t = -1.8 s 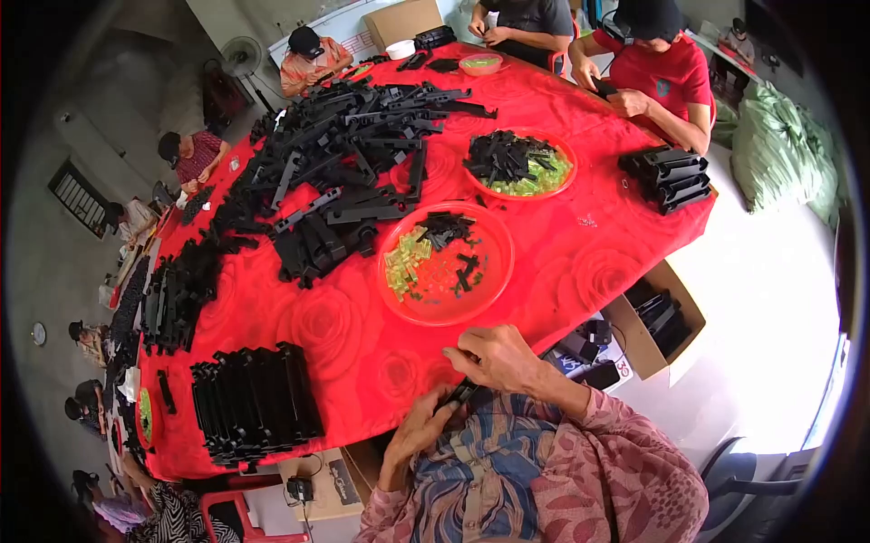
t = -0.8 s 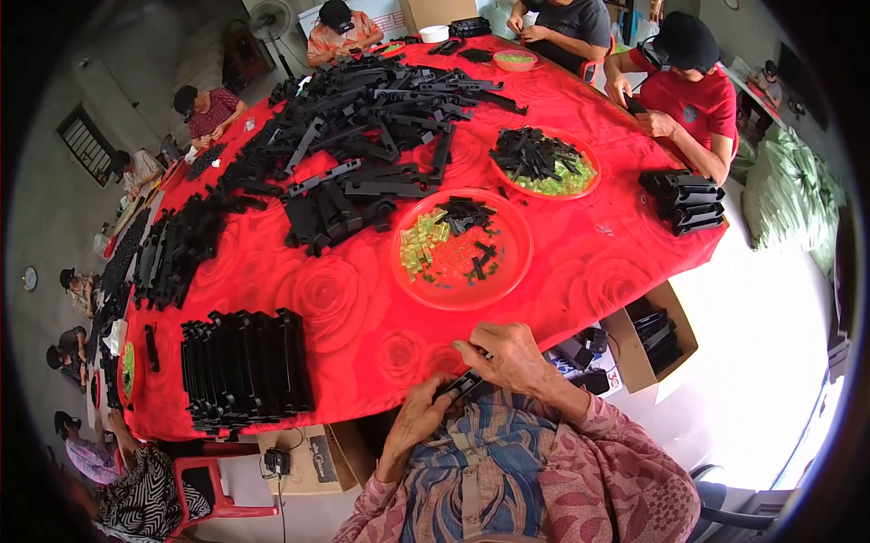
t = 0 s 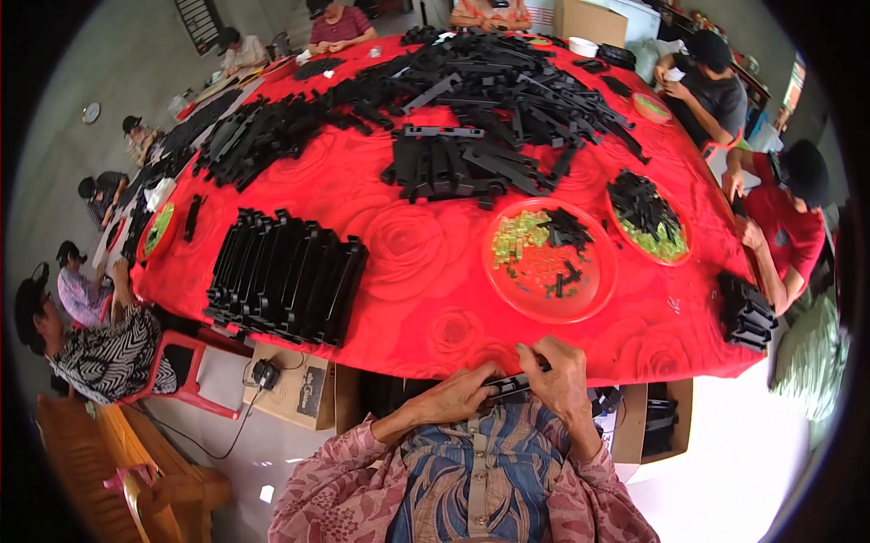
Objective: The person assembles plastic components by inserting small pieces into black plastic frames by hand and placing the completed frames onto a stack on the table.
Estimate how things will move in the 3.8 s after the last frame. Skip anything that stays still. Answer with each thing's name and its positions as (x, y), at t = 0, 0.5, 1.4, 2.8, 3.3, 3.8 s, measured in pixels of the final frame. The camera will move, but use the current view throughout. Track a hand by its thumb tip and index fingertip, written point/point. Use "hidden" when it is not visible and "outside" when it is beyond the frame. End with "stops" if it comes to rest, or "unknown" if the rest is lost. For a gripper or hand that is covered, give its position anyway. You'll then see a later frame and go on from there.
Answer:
long black plastic frame: (508, 384) (510, 382) (500, 385) (510, 345) (508, 347) (505, 334)
left hand: (491, 389)/(499, 376) (491, 387)/(501, 379) (495, 386)/(495, 387) (479, 365)/(499, 326) (493, 372)/(506, 342) (496, 361)/(503, 335)
right hand: (523, 349)/(536, 357) (524, 347)/(537, 355) (512, 351)/(528, 360) (529, 289)/(530, 302) (533, 271)/(532, 282) (527, 277)/(525, 264)

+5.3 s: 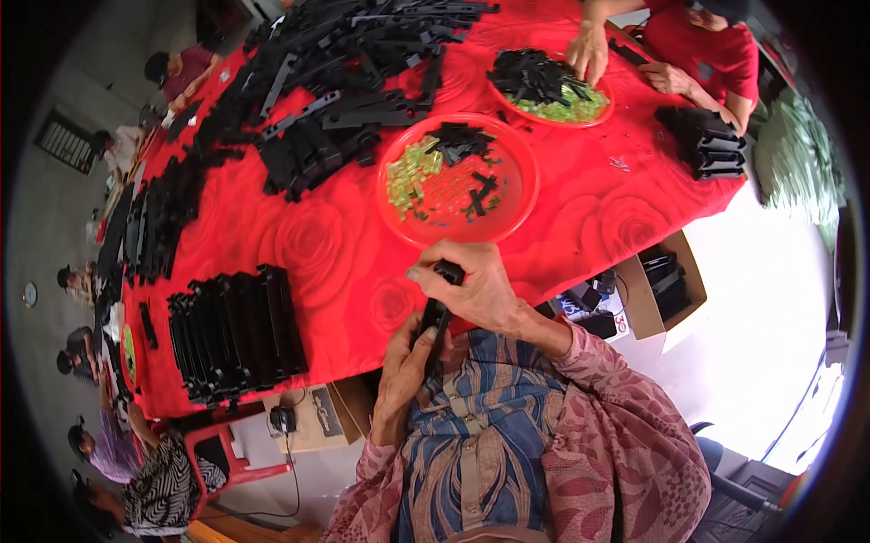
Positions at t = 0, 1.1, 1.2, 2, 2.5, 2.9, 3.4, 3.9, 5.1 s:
long black plastic frame: (435, 319) (452, 304) (452, 304) (456, 304) (469, 306) (455, 291) (468, 311) (466, 312) (446, 340)
left hand: (435, 328)/(443, 328) (450, 316)/(456, 328) (450, 315)/(456, 327) (456, 314)/(461, 335) (464, 321)/(471, 328) (449, 329)/(449, 298) (454, 355)/(460, 316) (457, 342)/(463, 332) (435, 332)/(467, 346)
right hand: (415, 273)/(422, 267) (432, 263)/(446, 268) (431, 263)/(446, 267) (437, 266)/(448, 268) (448, 264)/(463, 270) (435, 236)/(441, 239) (444, 253)/(452, 253) (437, 269)/(448, 264) (436, 288)/(436, 277)

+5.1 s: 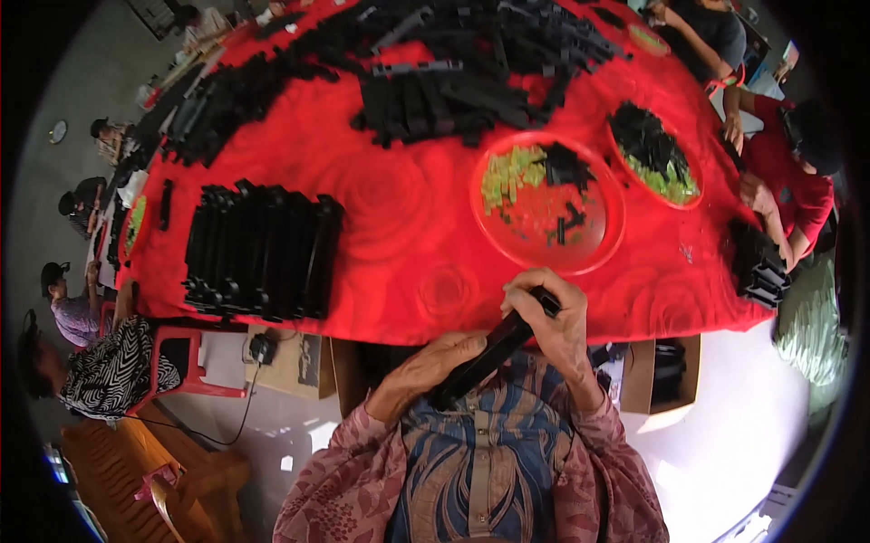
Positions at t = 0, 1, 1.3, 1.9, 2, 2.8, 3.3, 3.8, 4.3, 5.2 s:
long black plastic frame: (492, 349) (477, 305) (484, 308) (493, 306) (491, 305) (478, 303) (487, 302) (487, 297) (443, 281) (187, 251)
left hand: (484, 336)/(501, 360) (468, 308)/(472, 315) (473, 310)/(480, 314) (481, 309)/(487, 314) (481, 308)/(487, 315) (471, 293)/(485, 306) (480, 297)/(489, 308) (483, 289)/(493, 300) (456, 302)/(458, 267) (187, 252)/(182, 247)
right hand: (508, 297)/(511, 286) (490, 313)/(491, 302) (496, 311)/(492, 291) (504, 312)/(498, 293) (503, 311)/(497, 293) (482, 331)/(471, 295) (488, 329)/(478, 293) (490, 327)/(480, 292) (536, 291)/(539, 281) (502, 314)/(500, 308)

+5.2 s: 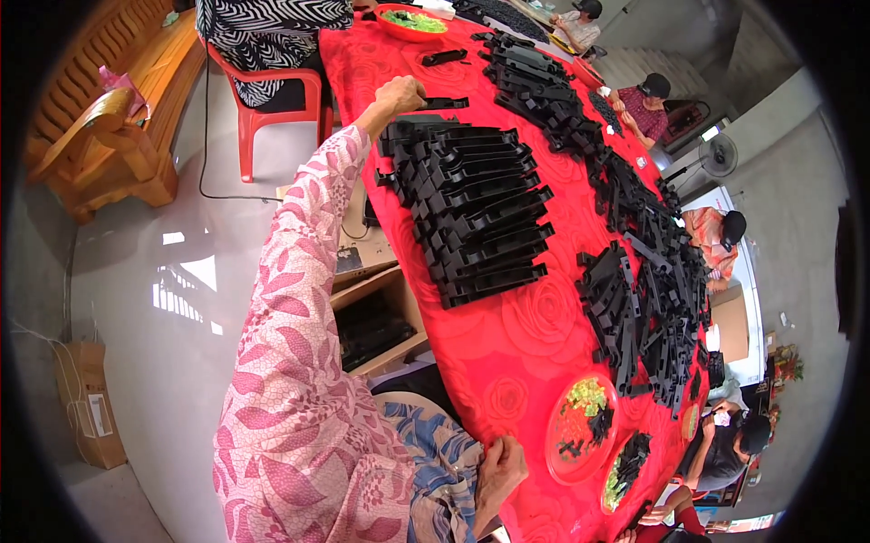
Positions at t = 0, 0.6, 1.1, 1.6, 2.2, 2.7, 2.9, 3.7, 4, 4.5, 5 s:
long black plastic frame: hidden hidden hidden hidden hidden (600, 280) (593, 296) (550, 388) (543, 399) (493, 452) (506, 412)
left hand: (422, 106)/(423, 98) (404, 99)/(397, 102) (442, 69)/(433, 65) (638, 280)/(623, 269) (605, 282)/(592, 261) (609, 276)/(601, 271) (595, 285)/(586, 302) (539, 372)/(548, 387) (536, 410)/(545, 405) (529, 415)/(532, 418) (515, 399)/(519, 410)
right hand: (499, 443)/(503, 439) (499, 444)/(505, 439) (494, 443)/(502, 439) (490, 442)/(497, 441) (487, 439)/(496, 437) (488, 439)/(495, 436) (490, 441)/(497, 437) (489, 445)/(499, 440) (526, 449)/(520, 433) (546, 453)/(552, 439) (573, 431)/(573, 429)

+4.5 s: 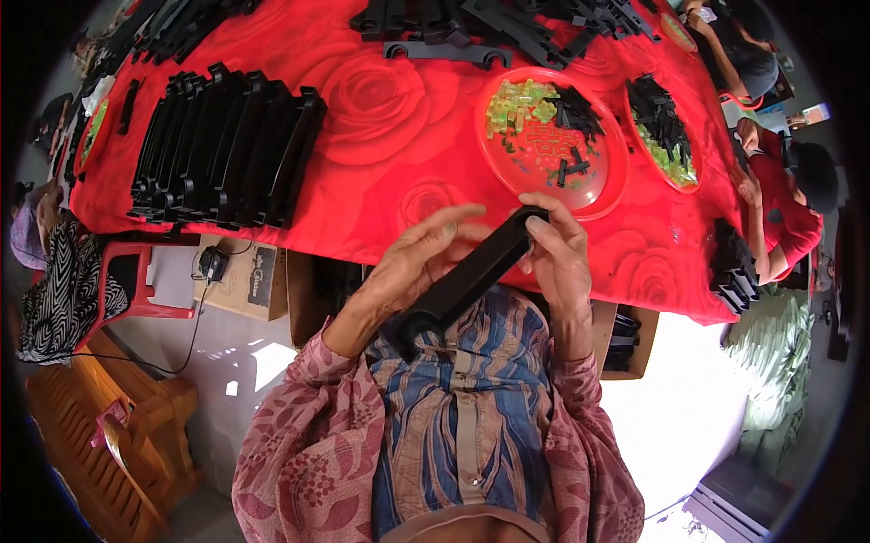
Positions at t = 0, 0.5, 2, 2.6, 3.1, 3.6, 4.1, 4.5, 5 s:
long black plastic frame: (469, 281) (445, 224) (465, 225) (464, 228) (464, 228) (467, 227) (472, 230) (472, 231) (477, 236)
left hand: (448, 214)/(474, 200) (433, 207)/(459, 205) (446, 225)/(464, 217) (445, 228)/(461, 224) (447, 228)/(460, 232) (467, 248)/(465, 239) (471, 256)/(463, 252) stops
right hand: (531, 219)/(524, 196) (548, 157)/(547, 153) (487, 230)/(496, 210) (486, 232)/(486, 218) (483, 233)/(483, 220) (489, 220)/(507, 186) (483, 224)/(495, 189) (483, 225)/(487, 194) (486, 230)/(491, 206)

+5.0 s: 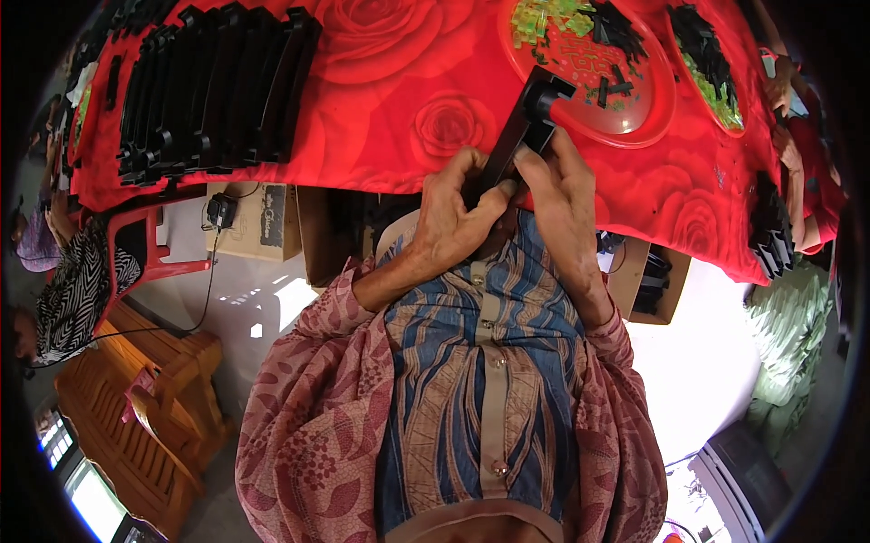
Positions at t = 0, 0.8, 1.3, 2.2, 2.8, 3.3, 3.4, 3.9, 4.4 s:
long black plastic frame: (507, 159) (509, 166) (535, 174) (515, 166) (503, 160) (515, 160) (515, 160) (513, 162) (507, 169)
small yellow-green level vial: hidden (512, 174) (533, 183) hidden hidden (513, 170) stops
left hand: (505, 184)/(488, 183) (495, 192)/(493, 183) (515, 196)/(509, 191) (495, 189)/(492, 170) (483, 185)/(493, 168) (493, 182)/(501, 161) (497, 182)/(504, 159) (502, 177)/(507, 165) (490, 156)/(512, 160)
right hand: (519, 151)/(523, 123) (509, 189)/(525, 143) (545, 169)/(561, 142) (523, 163)/(530, 145) (519, 152)/(523, 140) (535, 146)/(536, 137) (536, 145)/(536, 132) (524, 160)/(530, 144) (547, 141)/(548, 125)

